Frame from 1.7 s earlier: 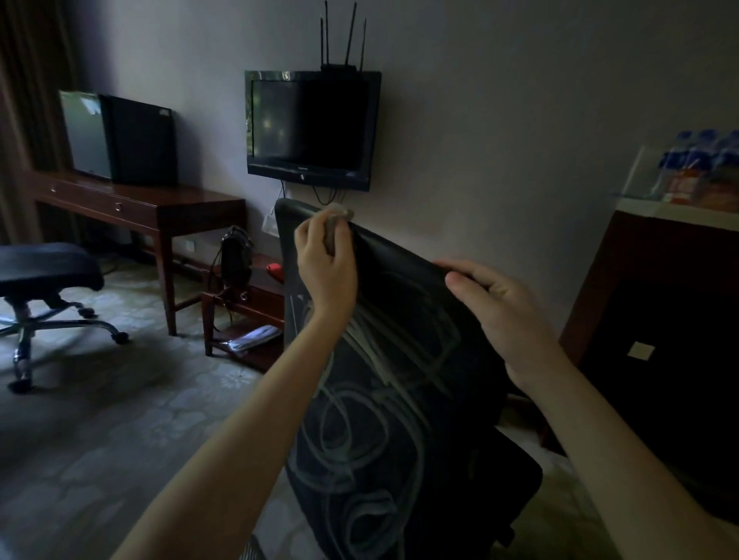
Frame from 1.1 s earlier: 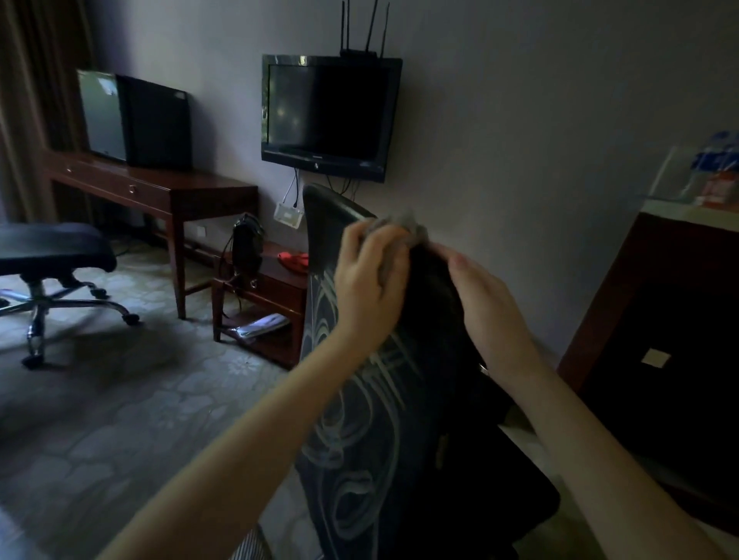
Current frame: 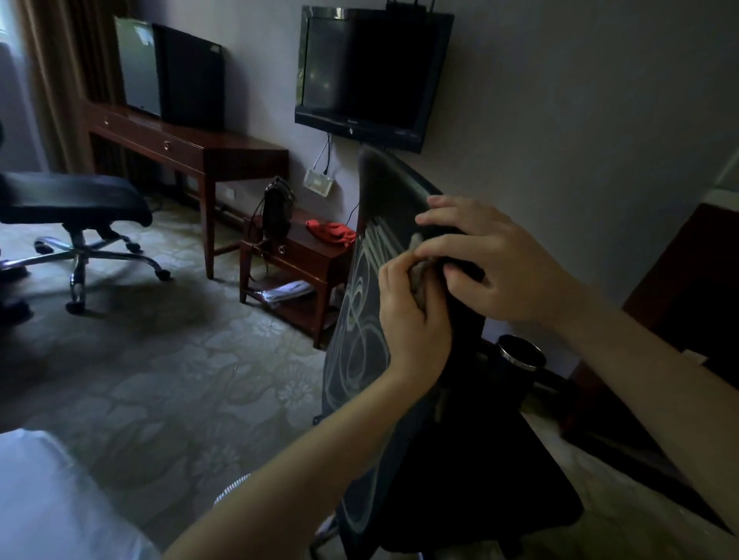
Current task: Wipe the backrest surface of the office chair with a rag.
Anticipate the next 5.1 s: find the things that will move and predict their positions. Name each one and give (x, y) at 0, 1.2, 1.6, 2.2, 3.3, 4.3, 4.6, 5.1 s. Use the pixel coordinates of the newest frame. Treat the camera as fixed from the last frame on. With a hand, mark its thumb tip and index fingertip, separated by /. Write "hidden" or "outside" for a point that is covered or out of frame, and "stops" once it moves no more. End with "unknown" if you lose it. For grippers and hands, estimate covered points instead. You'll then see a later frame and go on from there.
gray rag: (418, 263) (386, 269) (400, 292) (382, 303) (378, 327) (385, 316) (424, 330) (468, 234)
black office chair with chalk marks: (416, 369) (417, 375) (417, 375) (409, 372) (440, 363) (450, 369) (457, 380) (468, 387)
left hand: (430, 266)/(432, 252) (391, 276)/(390, 266) (407, 294)/(410, 290) (389, 302)/(393, 303) (386, 335)/(379, 325) (393, 318)/(388, 315) (432, 337)/(424, 322) (477, 253)/(472, 233)
right hand: (439, 259)/(415, 248) (457, 260)/(444, 269) (431, 245)/(423, 259) (424, 248)/(418, 250) (508, 369)/(478, 352) (513, 369)/(483, 355) (539, 418)/(495, 372) (510, 366)/(507, 323)

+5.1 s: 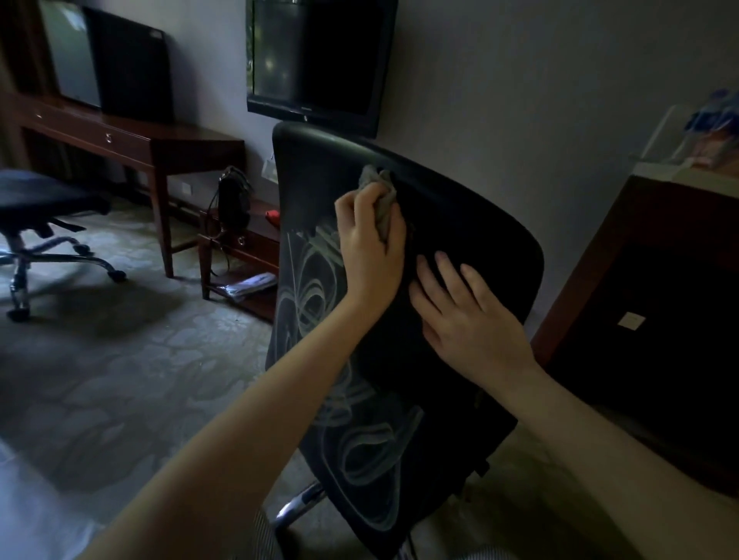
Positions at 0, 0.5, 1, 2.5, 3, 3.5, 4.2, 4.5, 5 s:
gray rag: (379, 191) (344, 281) (392, 219) (388, 263) (428, 244) (381, 359) (386, 309) (363, 357) (347, 278)
black office chair with chalk marks: (393, 335) (401, 330) (410, 337) (424, 323) (444, 327) (444, 327) (453, 331) (454, 333) (449, 326)
left hand: (389, 208)/(383, 190) (350, 283)/(341, 274) (411, 221)/(398, 217) (406, 278)/(418, 279) (436, 260)/(456, 268) (393, 376)/(409, 379) (392, 315)/(414, 320) (372, 369)/(392, 376) (356, 283)/(370, 287)
right hand: (429, 312)/(424, 274) (435, 312)/(427, 273) (457, 315)/(449, 279) (463, 304)/(470, 266) (515, 318)/(530, 279) (464, 338)/(482, 303) (491, 342)/(512, 307) (463, 363)/(470, 329) (434, 344)/(434, 310)

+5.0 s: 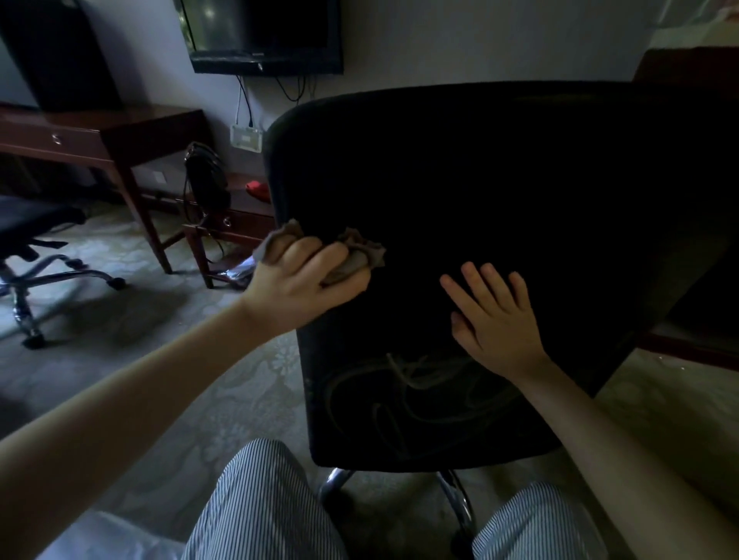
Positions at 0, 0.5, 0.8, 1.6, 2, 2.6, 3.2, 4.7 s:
gray rag: (335, 253) (321, 314) (308, 238) (305, 275) (313, 325) (248, 311) (321, 310) (347, 266)
black office chair with chalk marks: (468, 283) (460, 279) (449, 276) (431, 274) (431, 266) (413, 266) (402, 266) (399, 261)
left hand: (348, 256)/(364, 259) (330, 324)/(352, 331) (329, 246)/(334, 244) (332, 286)/(339, 286) (340, 331)/(344, 331) (255, 322)/(250, 309) (348, 312)/(330, 299) (366, 276)/(354, 261)
right hand: (452, 306)/(447, 270) (451, 306)/(446, 270) (450, 306)/(444, 271) (452, 308)/(446, 275) (444, 307)/(435, 273) (389, 302)/(369, 266) (351, 303)/(333, 262) (409, 313)/(402, 279)

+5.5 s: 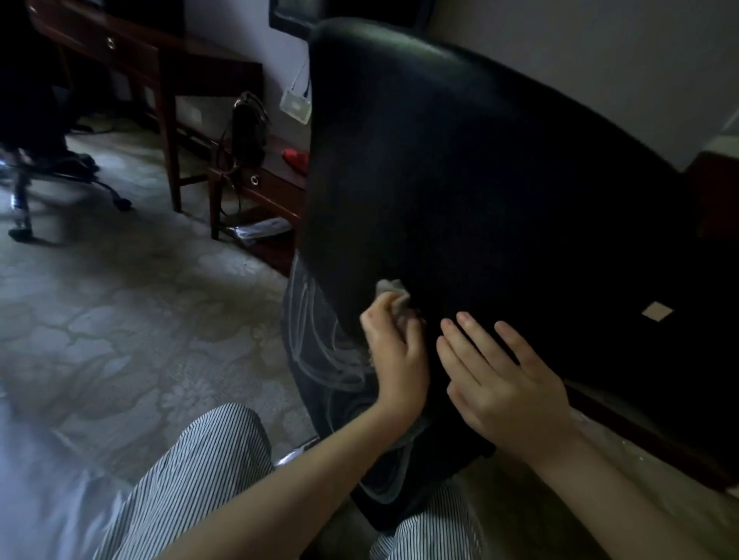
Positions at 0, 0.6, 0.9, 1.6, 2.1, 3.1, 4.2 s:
gray rag: (394, 298) (378, 230) (345, 331) (349, 334) (366, 328) (330, 322) (314, 384)
black office chair with chalk marks: (456, 266) (452, 257) (444, 260) (403, 278) (399, 281) (367, 292) (375, 269)
left hand: (409, 311)/(409, 292) (387, 246)/(378, 229) (354, 339)/(346, 323) (362, 346)/(356, 326) (372, 328)/(365, 312) (340, 340)/(337, 317) (325, 389)/(320, 372)
right hand: (457, 355)/(453, 326) (456, 359)/(451, 335) (436, 355)/(432, 336) (404, 346)/(391, 318) (426, 370)/(377, 310) (373, 367)/(340, 327) (339, 391)/(337, 369)

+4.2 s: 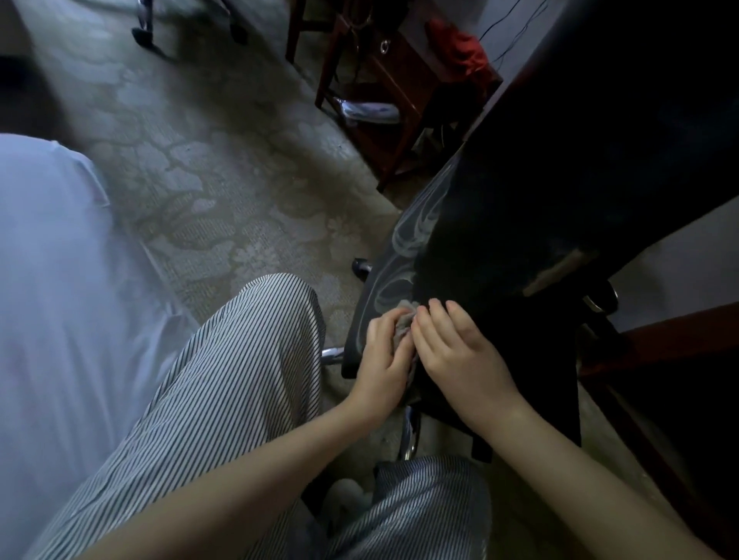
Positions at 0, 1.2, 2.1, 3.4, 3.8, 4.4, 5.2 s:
gray rag: (404, 321) (395, 324) (423, 345) (448, 345) (420, 342) (389, 338) (414, 303)
black office chair with chalk marks: (537, 219) (536, 222) (585, 258) (573, 278) (571, 273) (543, 280) (559, 279)
left hand: (414, 332)/(415, 311) (400, 329)/(400, 314) (432, 358)/(428, 343) (466, 363)/(450, 332) unknown
right hand: (432, 344)/(431, 314) (437, 368)/(437, 332) (449, 430)/(462, 377) (459, 412)/(475, 375) (490, 375)/(504, 331) (443, 355)/(461, 312) (435, 355)/(435, 325)

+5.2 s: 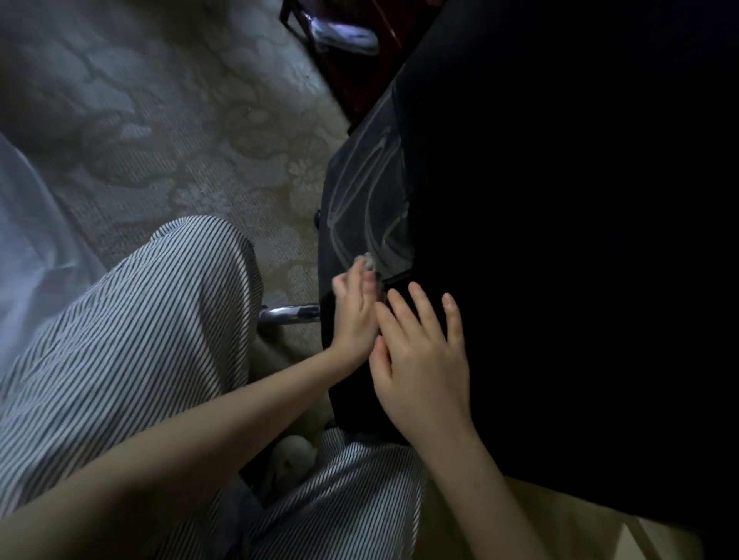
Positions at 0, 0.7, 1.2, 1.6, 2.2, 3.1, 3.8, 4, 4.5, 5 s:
gray rag: (368, 268) (374, 244) (319, 291) (372, 232) (404, 184) (347, 233) (422, 201) (387, 205) (313, 262) (383, 190)
black office chair with chalk marks: (531, 254) (539, 244) (522, 239) (537, 240) (532, 234) (523, 227) (544, 233) (542, 225) (517, 213) (525, 213)
left hand: (371, 270)/(371, 254) (371, 260)/(370, 236) (315, 285)/(317, 283) (370, 242)/(368, 222) (409, 208)/(406, 188) (349, 236)/(348, 225) (421, 215)/(421, 188) (392, 235)/(393, 206) (308, 256)/(307, 253) (392, 206)/(389, 186)
right hand: (382, 334)/(386, 297) (410, 293)/(429, 265) (388, 308)/(411, 271) (394, 291)/(407, 263) (399, 241)/(424, 202) (404, 270)/(426, 222) (418, 307)/(432, 267) (397, 274)/(403, 235) (398, 264)/(410, 220) (405, 270)/(418, 221)

